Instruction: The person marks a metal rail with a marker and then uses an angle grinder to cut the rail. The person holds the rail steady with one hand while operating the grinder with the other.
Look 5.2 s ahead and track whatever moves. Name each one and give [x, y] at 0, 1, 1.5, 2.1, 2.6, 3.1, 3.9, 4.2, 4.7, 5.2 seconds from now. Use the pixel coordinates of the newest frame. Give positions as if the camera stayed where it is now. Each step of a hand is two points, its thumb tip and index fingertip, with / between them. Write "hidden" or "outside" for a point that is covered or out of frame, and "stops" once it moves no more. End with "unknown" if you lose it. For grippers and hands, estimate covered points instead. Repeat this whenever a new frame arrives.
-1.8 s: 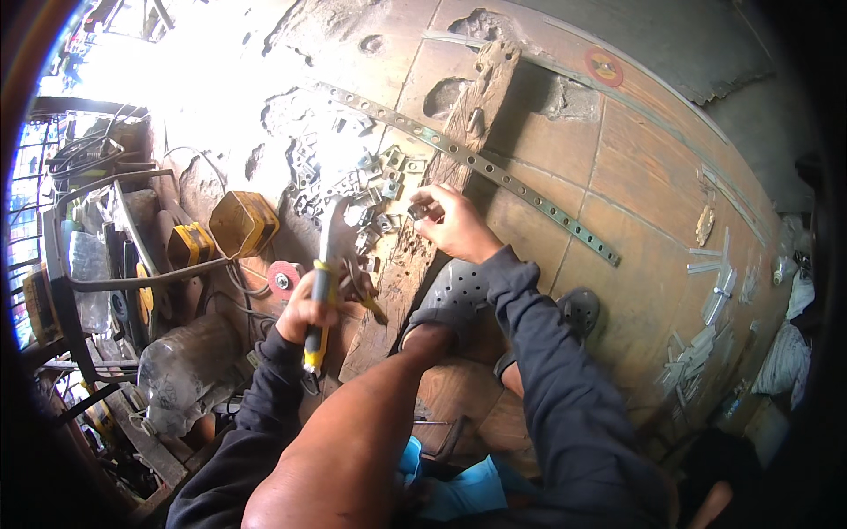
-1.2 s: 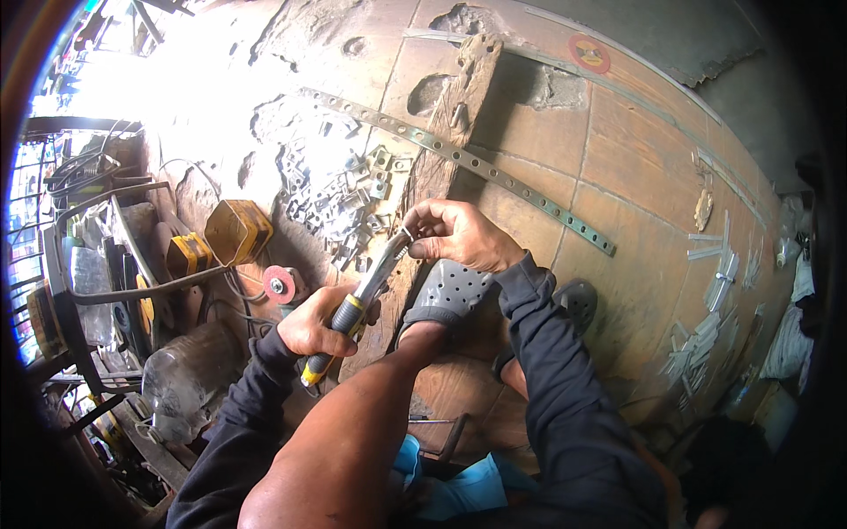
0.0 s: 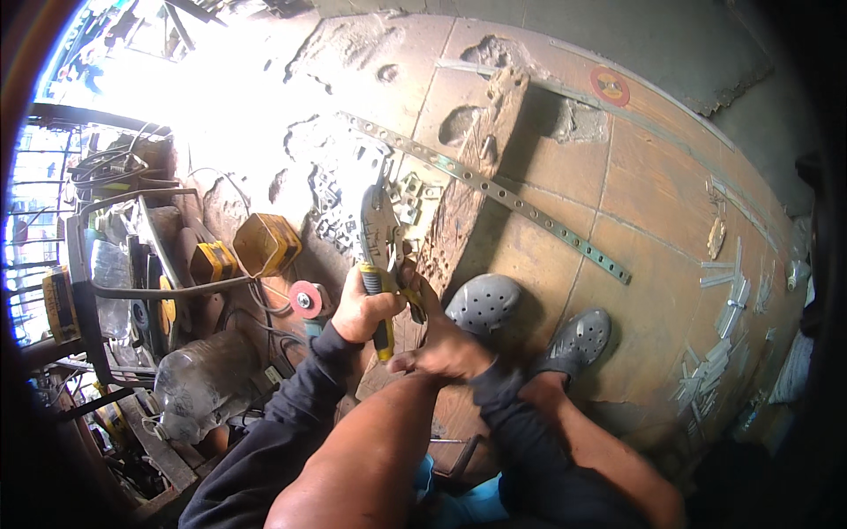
yellow-handled locking pliers: [383, 258] [400, 257] [449, 273] [447, 287] [442, 279] [450, 280] [436, 279] [435, 278] [436, 278] [390, 269]
small square metal piece with a hole: [381, 177] [398, 181] [420, 213] [401, 230] [407, 228] [410, 229] [397, 227] [391, 228] [388, 226] hidden
left hand: [400, 300]/[406, 265] [434, 292]/[430, 273] [371, 287]/[350, 253] [407, 253]/[398, 240] [350, 242]/[362, 222] [391, 230]/[422, 213] [372, 230]/[385, 215] [375, 231]/[369, 215] [363, 243]/[348, 221] [400, 318]/[400, 311]
right hand: [384, 368]/[413, 267] [398, 331]/[431, 265] [460, 332]/[496, 281] [463, 341]/[487, 287] [468, 336]/[485, 283] [467, 336]/[484, 279] [468, 334]/[479, 279] [468, 334]/[478, 278] [467, 335]/[479, 277] [433, 326]/[450, 279]

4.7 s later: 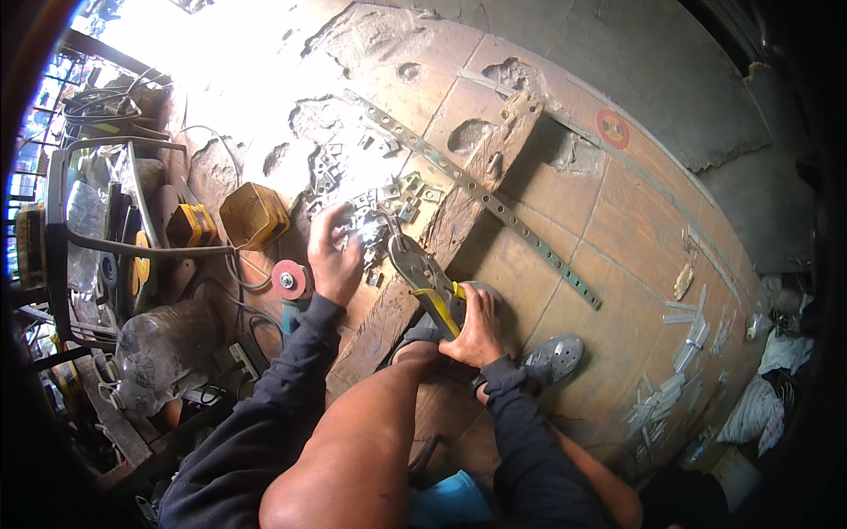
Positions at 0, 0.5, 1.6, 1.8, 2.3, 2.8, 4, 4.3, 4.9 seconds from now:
yellow-handled locking pliers: [425, 278] [389, 263] [444, 285] [473, 298] [506, 279] [512, 286] stops
left hand: [361, 232]/[350, 208] [388, 311]/[388, 305] [463, 274]/[441, 251] [488, 310]/[481, 262] [466, 296]/[477, 266] [312, 409]/[304, 387] outside [201, 526]/[204, 524] outside/[261, 528]
right hand: [444, 337]/[464, 283] [419, 323]/[437, 280] [577, 390]/[590, 362] [613, 341]/[632, 319] [512, 355]/[521, 346] [507, 373]/[505, 359] [489, 373]/[483, 368] [472, 396]/[466, 391] [501, 384]/[498, 385]

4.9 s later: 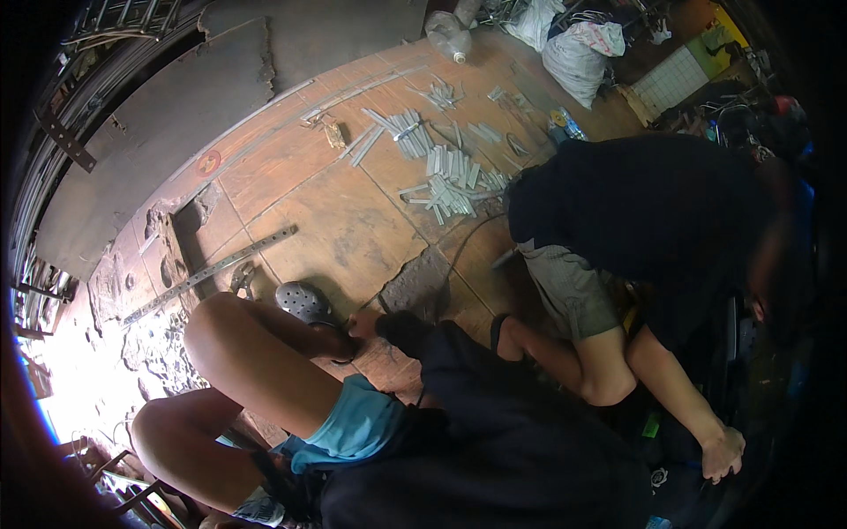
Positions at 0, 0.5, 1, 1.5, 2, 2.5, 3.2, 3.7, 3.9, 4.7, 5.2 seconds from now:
left hand: outside/[242, 528] [237, 490]/[238, 494] [238, 480]/[240, 483] outside outside outside outside outside/[298, 528] outside/[291, 523] unknown
right hand: [345, 329]/[348, 331] [275, 306]/[277, 310] [268, 308]/[266, 302] [136, 423]/[141, 415] [251, 329]/[247, 315] [355, 226]/[356, 214] [353, 371]/[349, 364] [345, 428]/[344, 422] [330, 417]/[335, 411] [241, 417]/[247, 413] [218, 399]/[212, 377]

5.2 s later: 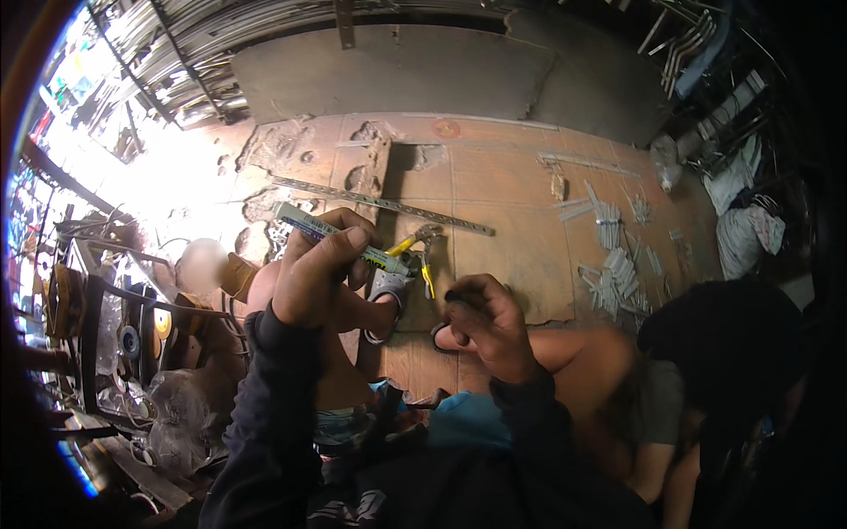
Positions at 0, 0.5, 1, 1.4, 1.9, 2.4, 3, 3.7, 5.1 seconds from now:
long perforated metal rail: [381, 204] [381, 204] [381, 204] [381, 204] [381, 204] [379, 205] [386, 184] [344, 309] [418, 287]
white marker pen: [341, 239] [372, 263] [367, 277] [379, 276] [338, 257] [234, 234] [238, 232] [190, 273] [197, 350]
black marker cap: [459, 299] [445, 302] [423, 316] [439, 323] [434, 302] [269, 191] [277, 185] [209, 239] hidden
left hand: [353, 236]/[365, 242] [399, 276]/[405, 274] [401, 298]/[403, 299] [415, 296]/[413, 302] [381, 266]/[385, 271] [223, 234]/[243, 208] [228, 227]/[247, 204] [201, 255]/[200, 243] [210, 311]/[217, 301]
right hand: [450, 307]/[449, 287] [442, 308]/[432, 289] [431, 311]/[416, 314] [431, 321]/[431, 304] [437, 277]/[426, 287] [384, 221]/[390, 205] [410, 178]/[420, 182] [519, 307]/[521, 328] [494, 321]/[513, 281]

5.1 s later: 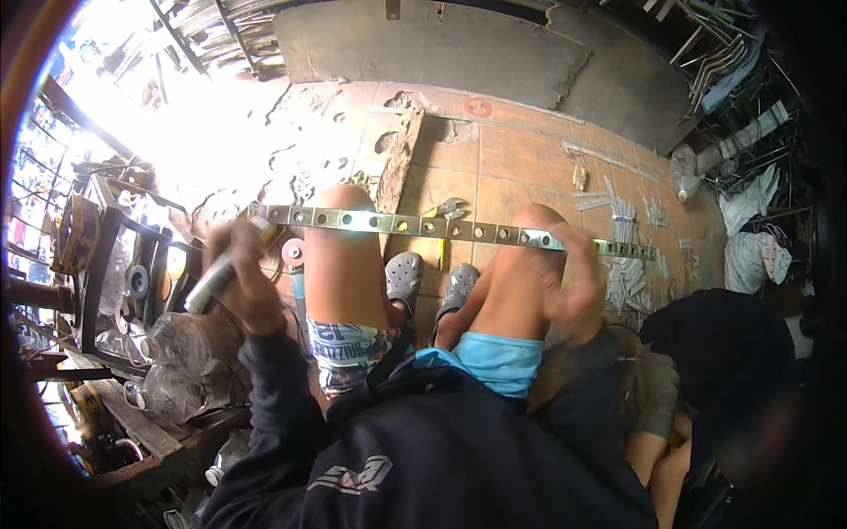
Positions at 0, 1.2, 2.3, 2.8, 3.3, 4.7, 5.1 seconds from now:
long perforated metal rail: [457, 230] [438, 233] [486, 244] [491, 256] [505, 251] [493, 249] [492, 246]
white marker pen: [222, 274] [150, 291] [255, 228] [184, 248] [210, 246] [268, 289] [277, 295]
black marker cap: hidden [501, 249] [508, 237] [477, 254] [492, 249] [526, 252] [528, 251]
left hand: [245, 234]/[251, 227] [143, 277]/[152, 248] [265, 212]/[273, 192] [175, 231]/[209, 198] [196, 227]/[222, 196] [302, 275]/[285, 234] [310, 272]/[288, 235]
right hand: [523, 273]/[544, 236] [479, 253]/[497, 246] [471, 263]/[503, 235] [447, 273]/[478, 251] [464, 266]/[496, 247] [486, 264]/[525, 249] [486, 262]/[526, 246]

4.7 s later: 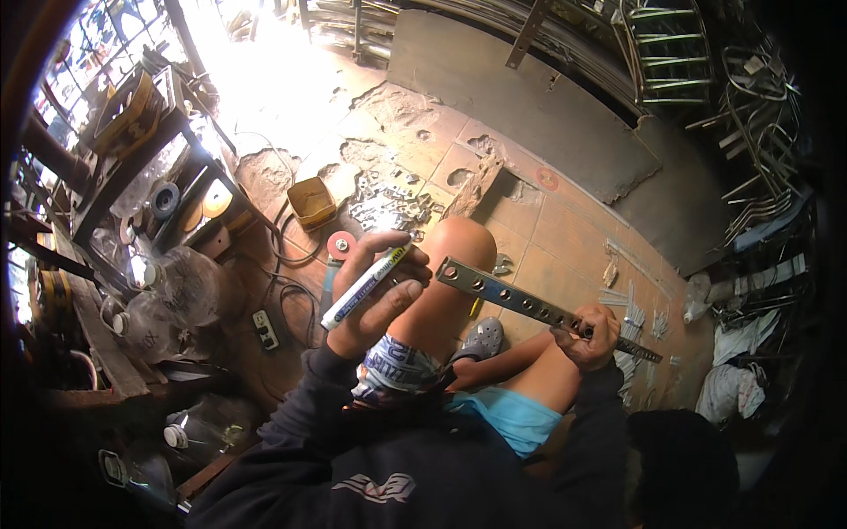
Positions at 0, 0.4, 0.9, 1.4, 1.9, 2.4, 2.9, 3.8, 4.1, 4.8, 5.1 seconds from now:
long perforated metal rail: [562, 319] [563, 316] [560, 319] [564, 315] [566, 291] [571, 299] [572, 300] [574, 303] [573, 303] [566, 300] [566, 300]
white marker pen: [367, 286] [376, 295] [313, 277] [323, 275] [309, 277] [349, 287] [366, 271] [375, 271] [372, 271] [362, 257] [360, 267]
black marker cap: [584, 329] [585, 329] [562, 318] [568, 312] [576, 272] [577, 289] stops
left hand: [415, 287]/[406, 238] [426, 287]/[413, 241] [329, 253]/[351, 230] [345, 250]/[363, 235] [325, 248]/[346, 236] [382, 258]/[383, 233] [411, 251]/[415, 218] [409, 257]/[407, 243] [406, 255]/[404, 244] [410, 243]/[395, 242] [408, 252]/[392, 251]
right hand: [547, 329]/[582, 327] [548, 327]/[584, 324] [527, 327]/[561, 318] [538, 327]/[567, 318] [547, 277]/[566, 283] [543, 288]/[575, 289] [541, 287]/[572, 287] stops

